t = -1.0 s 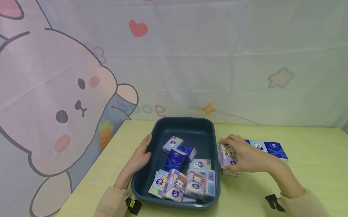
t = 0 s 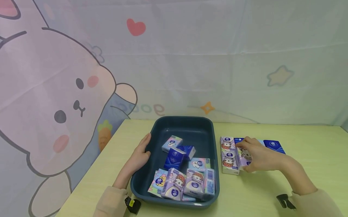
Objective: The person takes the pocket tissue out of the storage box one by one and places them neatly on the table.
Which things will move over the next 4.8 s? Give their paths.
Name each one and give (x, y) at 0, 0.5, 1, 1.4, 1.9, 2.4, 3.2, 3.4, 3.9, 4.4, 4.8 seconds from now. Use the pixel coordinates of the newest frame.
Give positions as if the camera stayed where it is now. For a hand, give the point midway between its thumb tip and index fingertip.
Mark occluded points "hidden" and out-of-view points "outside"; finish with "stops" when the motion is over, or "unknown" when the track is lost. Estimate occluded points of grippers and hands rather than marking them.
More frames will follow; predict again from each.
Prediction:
purple tissue pack with white cartoon: (244, 157) (245, 161) (244, 163) (244, 164) (245, 164) (245, 164) (245, 164) (245, 164) (245, 164) (245, 170) (245, 170)
right hand: (233, 154) (235, 158) (235, 160) (234, 161) (234, 161) (235, 162) (235, 162) (234, 162) (233, 160) (229, 157) (221, 152)

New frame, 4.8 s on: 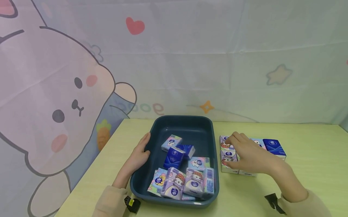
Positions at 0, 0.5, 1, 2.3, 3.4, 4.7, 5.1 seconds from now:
dark blue tissue pack: (174, 159) (174, 159) (174, 159) (174, 159) (174, 160) (198, 149) (211, 151)
right hand: (220, 151) (210, 146) (193, 146) (171, 153) (173, 153) (198, 145) (210, 148)

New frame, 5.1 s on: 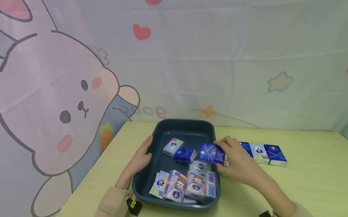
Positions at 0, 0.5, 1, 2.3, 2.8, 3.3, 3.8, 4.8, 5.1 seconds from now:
dark blue tissue pack: (212, 154) (226, 155) (239, 155) (268, 163) (266, 167) stops
right hand: (211, 151) (225, 154) (237, 156) (263, 164) (261, 168) stops

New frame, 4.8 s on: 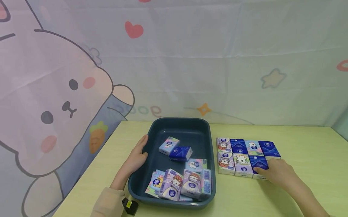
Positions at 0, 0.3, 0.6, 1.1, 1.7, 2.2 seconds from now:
right hand: (254, 166) (254, 166) (256, 164) (250, 156) (218, 139) unknown

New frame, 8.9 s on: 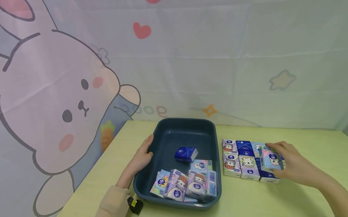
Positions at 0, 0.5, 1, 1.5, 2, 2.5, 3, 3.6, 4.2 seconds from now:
light blue cartoon tissue pack: (271, 159) (282, 163) (287, 167) (286, 170) (286, 170) (285, 171) (285, 171) (286, 171) (283, 171)
right hand: (261, 155) (271, 159) (278, 163) (276, 165) (275, 166) (274, 166) (274, 166) (273, 165) (266, 162)

